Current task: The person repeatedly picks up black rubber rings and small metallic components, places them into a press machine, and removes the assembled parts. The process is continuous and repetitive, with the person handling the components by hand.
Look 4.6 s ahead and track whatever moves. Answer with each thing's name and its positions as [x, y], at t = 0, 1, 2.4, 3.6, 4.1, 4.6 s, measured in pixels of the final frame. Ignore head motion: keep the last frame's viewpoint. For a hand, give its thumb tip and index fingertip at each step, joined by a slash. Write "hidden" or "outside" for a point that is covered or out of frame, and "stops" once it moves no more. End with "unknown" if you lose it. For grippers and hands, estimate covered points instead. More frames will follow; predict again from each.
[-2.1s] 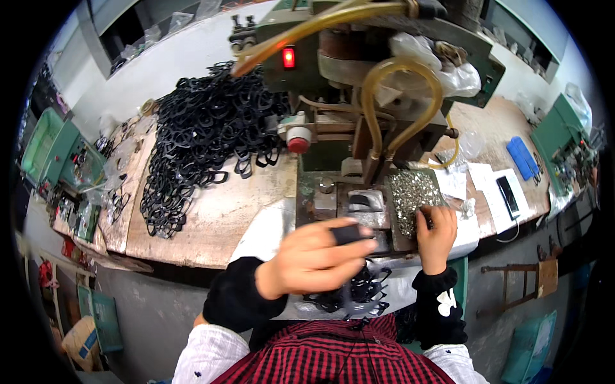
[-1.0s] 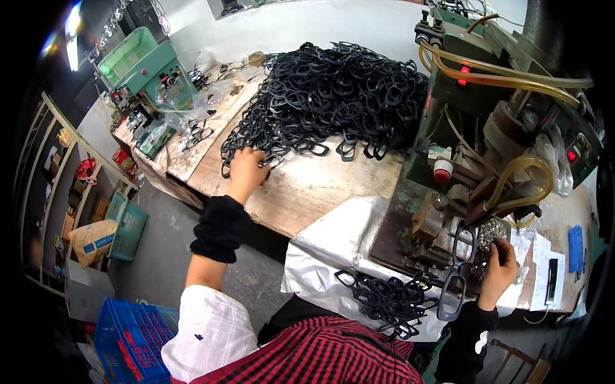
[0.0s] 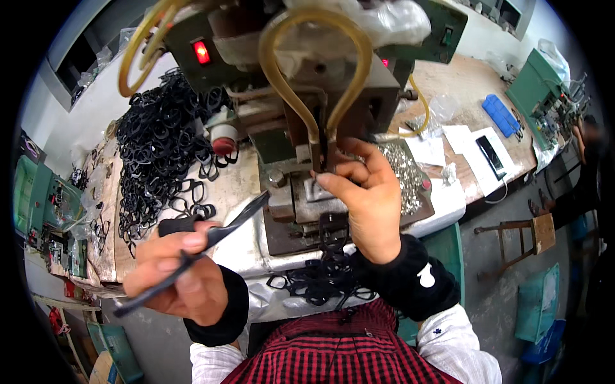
black eyeglass frame: [197, 252] [338, 233] [336, 235] hidden hidden hidden
black eyeglass frame: hidden hidden [214, 188] [337, 233] stops
black eyeglass frame: hidden [192, 215] [192, 215] [192, 215] [196, 210] [218, 196]
left hand: [178, 269]/[158, 249] [322, 241]/[331, 241] [206, 188]/[205, 186] [284, 259]/[285, 252] [191, 219]/[189, 209] [215, 191]/[214, 189]
right hand: [324, 178]/[337, 144] [378, 179]/[381, 170] [337, 175]/[346, 144] [396, 175]/[395, 170] [399, 181]/[400, 175] [346, 171]/[347, 157]

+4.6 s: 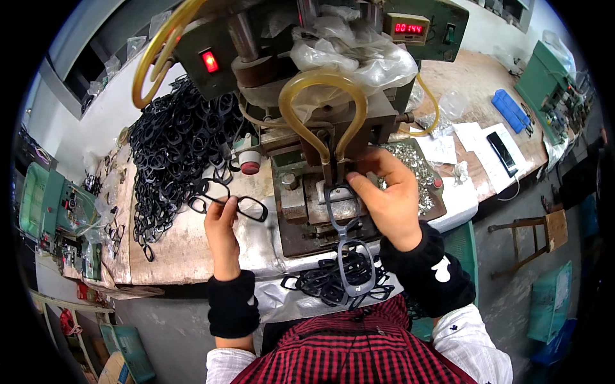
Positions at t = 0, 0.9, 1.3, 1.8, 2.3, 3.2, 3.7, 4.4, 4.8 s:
black eyeglass frame: [232, 200] [349, 233] [349, 236] [349, 236] [349, 236] hidden hidden hidden hidden
black eyeglass frame: [202, 205] [202, 205] [202, 205] [210, 212] [222, 196] [351, 233] stops
black eyeglass frame: hidden hidden hidden hidden hidden hidden hidden [206, 179] [212, 200]
left hand: [229, 195]/[228, 193] [334, 213]/[361, 231] [303, 251]/[321, 252] [214, 225]/[215, 216] [215, 196]/[213, 194] [341, 243]/[349, 242] [348, 307]/[340, 285] [210, 179]/[207, 184] [210, 199]/[221, 175]
right hand: [357, 175]/[357, 160] [404, 188]/[406, 182] [397, 184]/[401, 178] [416, 177]/[415, 171] [367, 179]/[371, 162] [406, 188]/[410, 179] [412, 173]/[414, 168] [409, 200]/[411, 193] [350, 178]/[364, 149]

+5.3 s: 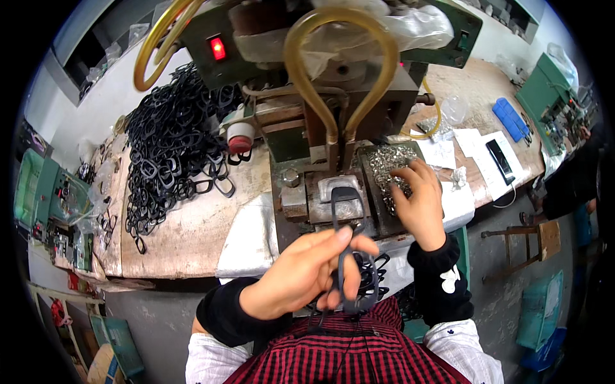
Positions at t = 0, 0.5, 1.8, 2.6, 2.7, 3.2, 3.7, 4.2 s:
black eyeglass frame: [352, 240] [362, 226] [371, 229] hidden hidden hidden hidden hidden
black eyeglass frame: hidden hidden [180, 165] [224, 139] [230, 152] [349, 236] stops
left hand: [338, 224]/[372, 245] [344, 223]/[367, 239] [195, 167]/[193, 163] [225, 150]/[209, 144] [236, 162]/[214, 149] [342, 240]/[344, 244] [273, 242]/[269, 232] [218, 179]/[211, 180]
right hand: [397, 186]/[399, 173] [395, 175]/[394, 165] [423, 189]/[424, 182] [341, 180]/[354, 145] [354, 186]/[362, 145] [398, 192]/[400, 185] [438, 185]/[433, 180] [412, 184]/[413, 177]

